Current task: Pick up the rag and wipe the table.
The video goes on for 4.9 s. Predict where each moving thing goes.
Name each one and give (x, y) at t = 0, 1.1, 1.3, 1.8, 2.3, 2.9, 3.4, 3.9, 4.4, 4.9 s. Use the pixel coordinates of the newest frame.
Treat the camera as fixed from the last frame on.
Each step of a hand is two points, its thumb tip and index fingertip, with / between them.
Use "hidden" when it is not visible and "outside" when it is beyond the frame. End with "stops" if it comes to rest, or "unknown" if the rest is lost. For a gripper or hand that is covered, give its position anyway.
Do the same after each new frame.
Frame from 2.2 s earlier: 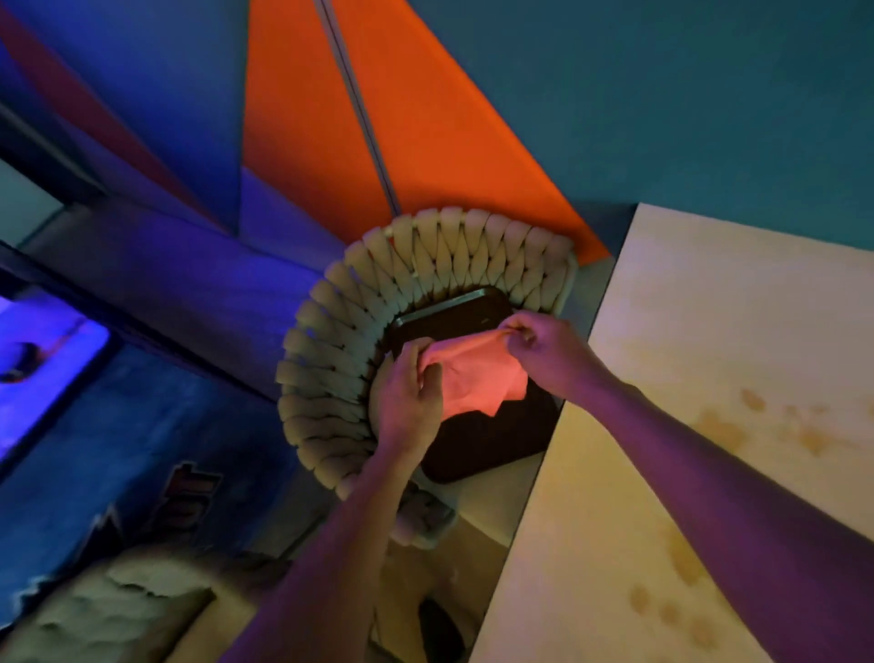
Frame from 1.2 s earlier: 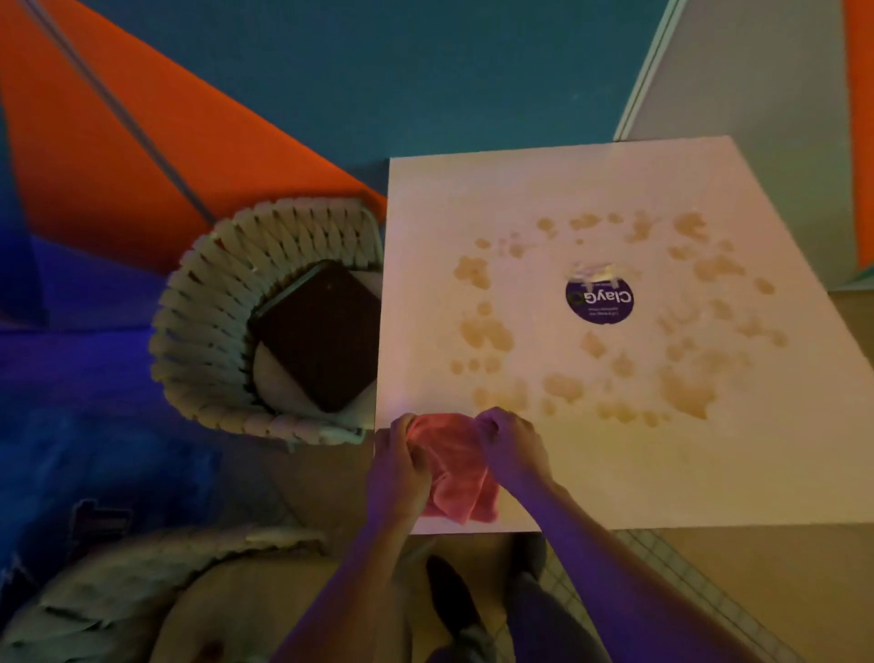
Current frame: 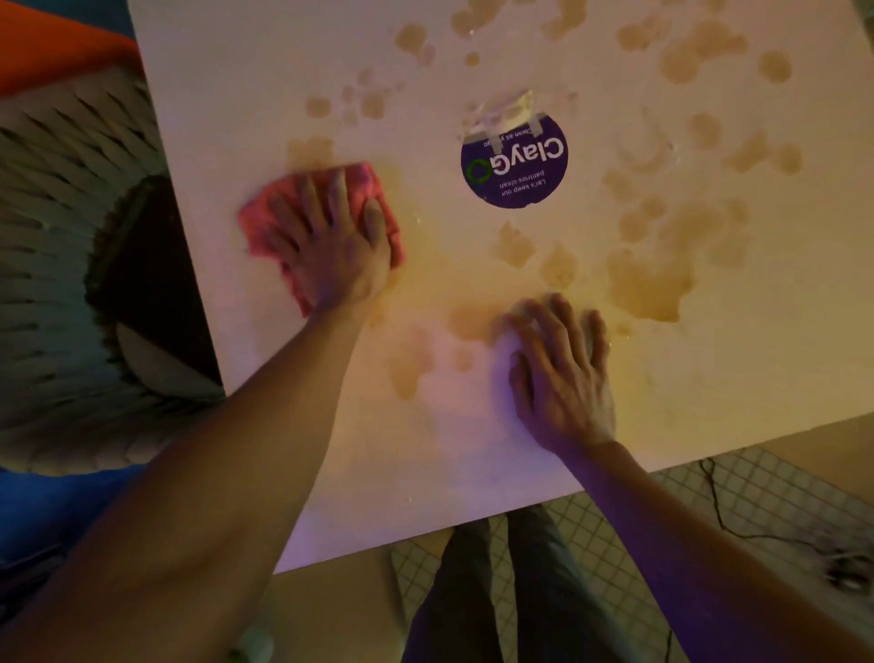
pink rag: (322, 230) (325, 399) (360, 322) (502, 310) (379, 353) (511, 387) (326, 392) (477, 431) (395, 464) (387, 478)
left hand: (369, 211)/(338, 187) (367, 387)/(340, 351) (406, 308)/(369, 278) (549, 327)/(539, 282) (423, 348)/(399, 311) (555, 414)/(546, 364) (368, 378)/(334, 344) (518, 456)/(511, 410) (440, 455)/(406, 415) (426, 494)/(406, 450)
right hand: (522, 353)/(522, 309) (584, 363)/(578, 324) (587, 364)/(582, 324) (597, 366)/(585, 326) (604, 366)/(592, 317) (614, 351)/(610, 311) (603, 358)/(599, 310) (612, 364)/(603, 313) stops

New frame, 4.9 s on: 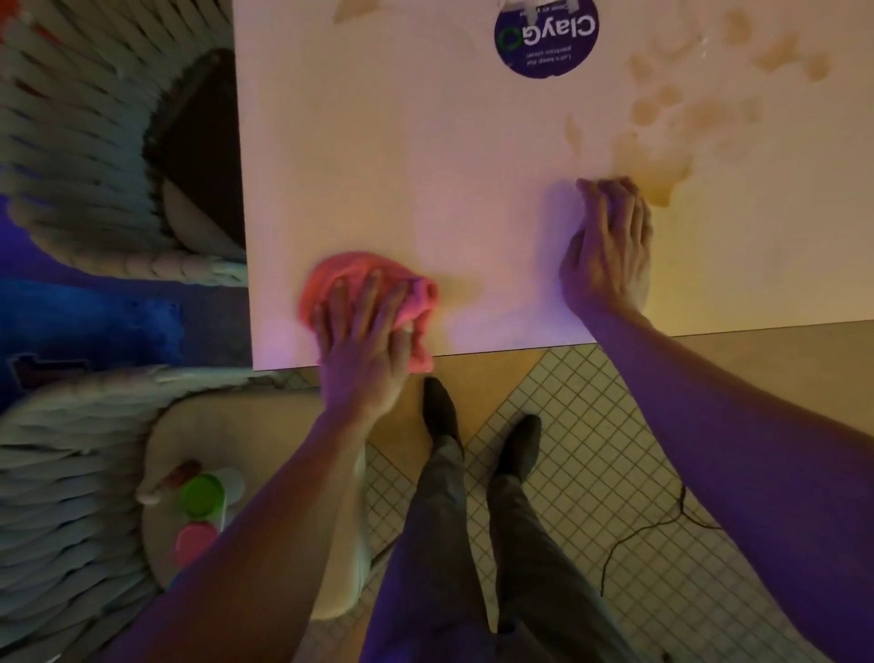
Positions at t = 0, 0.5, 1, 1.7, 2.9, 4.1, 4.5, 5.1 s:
pink rag: (369, 305) (315, 305) (287, 163) outside outside outside outside outside
left hand: (400, 325)/(391, 289) (352, 298)/(329, 266) (323, 155)/(301, 131) outside (366, 11)/outside outside outside outside
right hand: (592, 233)/(593, 181) (577, 219)/(572, 168) (489, 65)/(490, 31) outside outside outside outside outside

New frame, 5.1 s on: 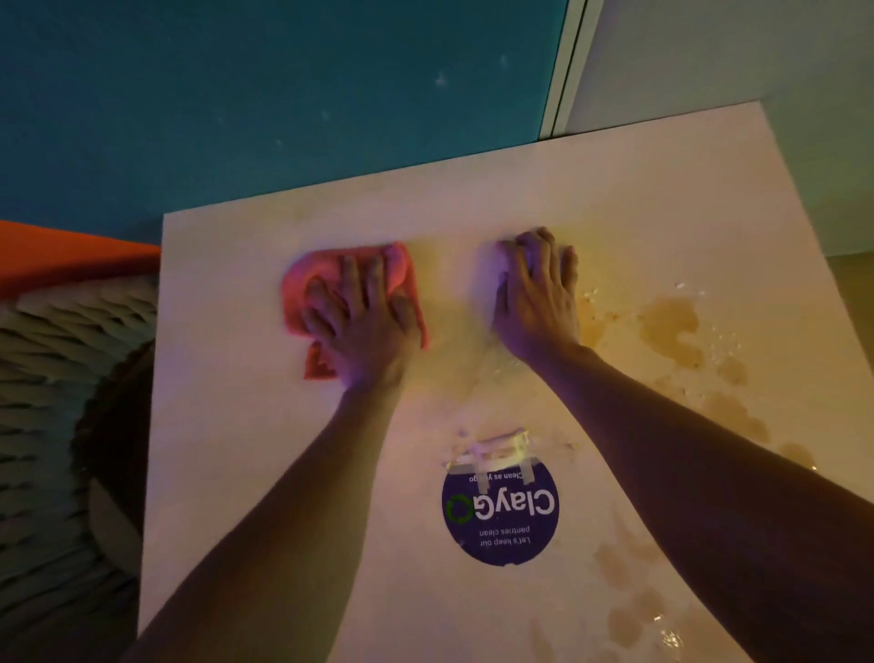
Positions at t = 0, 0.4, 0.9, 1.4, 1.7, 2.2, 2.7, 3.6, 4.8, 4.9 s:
pink rag: (354, 302) (436, 346) (438, 328) (439, 228) (473, 307) (446, 254) (444, 268) (561, 200) (705, 204) (702, 237)
left hand: (399, 300)/(378, 267) (459, 353)/(451, 310) (334, 358)/(316, 328) (336, 361)/(316, 325) (335, 362)/(316, 325) (339, 359)/(316, 325) (338, 360)/(317, 326) (473, 296)/(454, 260) stops
right hand: (509, 286)/(508, 249) (511, 281)/(503, 247) (396, 345)/(412, 299) (398, 249)/(409, 210) (434, 334)/(441, 288) (405, 273)/(414, 232) (406, 289)/(416, 251) (519, 218)/(527, 179) (661, 221)/(673, 181) (658, 253)/(672, 211)

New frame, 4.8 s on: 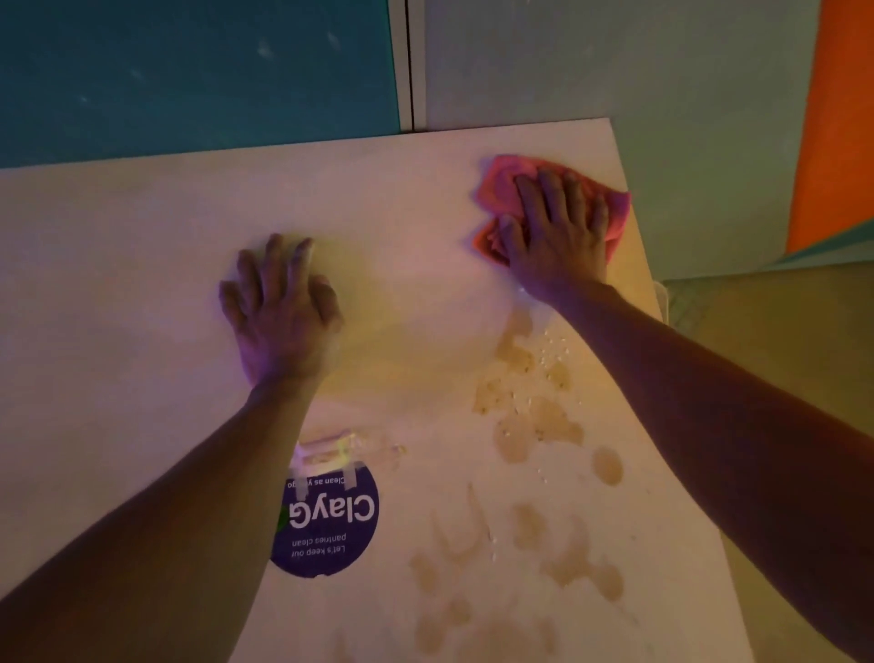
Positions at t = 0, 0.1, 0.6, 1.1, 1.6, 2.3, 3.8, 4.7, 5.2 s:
pink rag: (550, 212) (546, 245) (528, 434) (557, 285) (565, 245) (573, 549) (510, 637) (356, 596) (306, 602)
left hand: (314, 288)/(299, 248) (315, 286)/(300, 248) (383, 360)/(374, 321) (384, 379)/(372, 333) (383, 380)/(373, 333) (382, 398)/(381, 351) (273, 510)/(269, 462) (177, 611)/(164, 552) (178, 606)/(164, 551)
right hand: (510, 225)/(525, 187) (505, 257)/(522, 217) (479, 446)/(504, 395) (511, 296)/(530, 254) (522, 264)/(534, 224) (521, 559)/(547, 498) (456, 661)/(472, 588) (310, 616)/(323, 548) (256, 618)/(274, 549)

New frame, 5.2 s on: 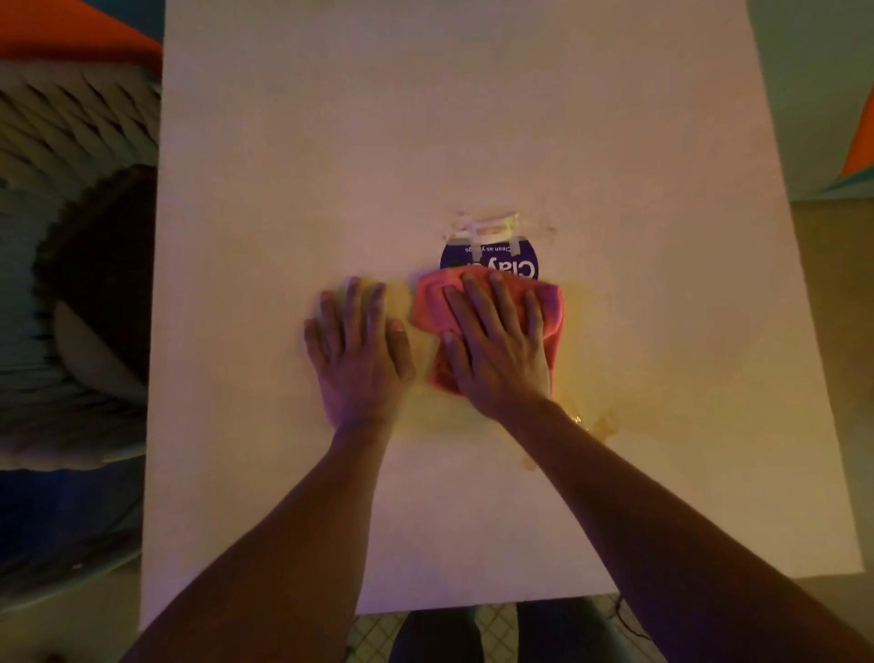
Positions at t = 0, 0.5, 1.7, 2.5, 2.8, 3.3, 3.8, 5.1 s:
pink rag: (489, 327) (503, 398) (729, 333) (605, 533) (734, 501) (786, 405) (680, 453) (500, 538)
left hand: (386, 329)/(371, 291) (386, 332)/(369, 292) (502, 449)/(482, 406) (426, 498)/(415, 456) (426, 500)/(416, 456) (432, 503)/(416, 455) (431, 499)/(415, 453) (293, 521)/(280, 480)
right hand: (453, 333)/(459, 293) (469, 413)/(475, 371) (687, 334)/(708, 297) (569, 550)/(575, 498) (689, 504)/(710, 459) (739, 408)/(767, 366) (635, 457)/(659, 415) (456, 560)/(472, 505)

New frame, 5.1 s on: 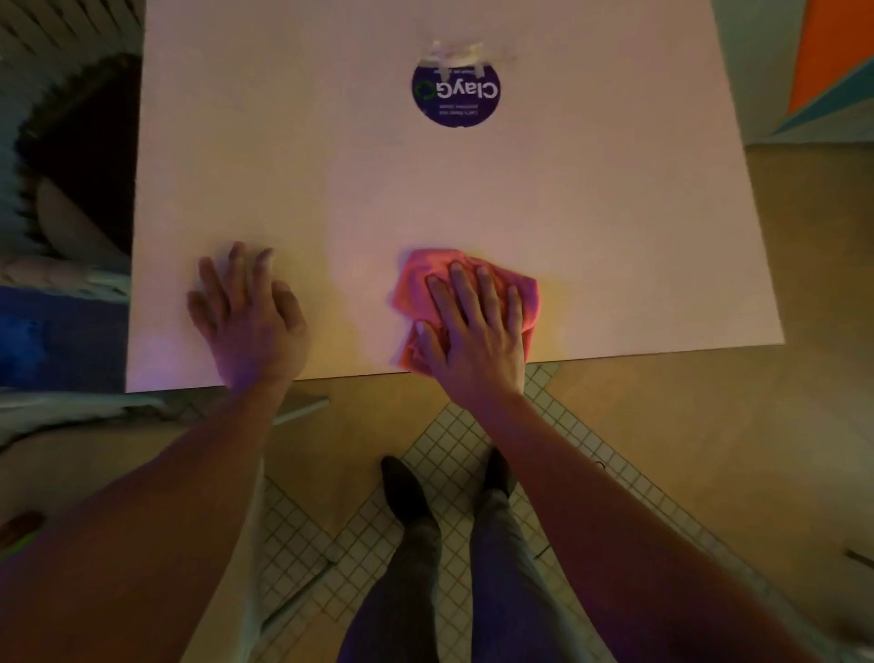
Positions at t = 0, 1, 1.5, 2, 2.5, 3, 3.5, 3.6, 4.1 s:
pink rag: (467, 306) (729, 205) (730, 215) (724, 298) (688, 179) (606, 249) (571, 199) (550, 175) (417, 169)
left hand: (276, 296)/(264, 259) (511, 211)/(489, 175) (509, 207)/(488, 172) (512, 216)/(496, 178) (508, 212)/(488, 175) (509, 213)/(492, 176) (355, 180)/(335, 151) (347, 181)/(325, 149) (338, 178)/(324, 147)
right hand: (427, 324)/(442, 282) (686, 209)/(720, 181) (696, 218)/(727, 194) (683, 301)/(713, 269) (653, 177)/(675, 150) (569, 258)/(580, 219) (531, 205)/(544, 168) (509, 179)/(521, 143) (382, 191)/(378, 154)

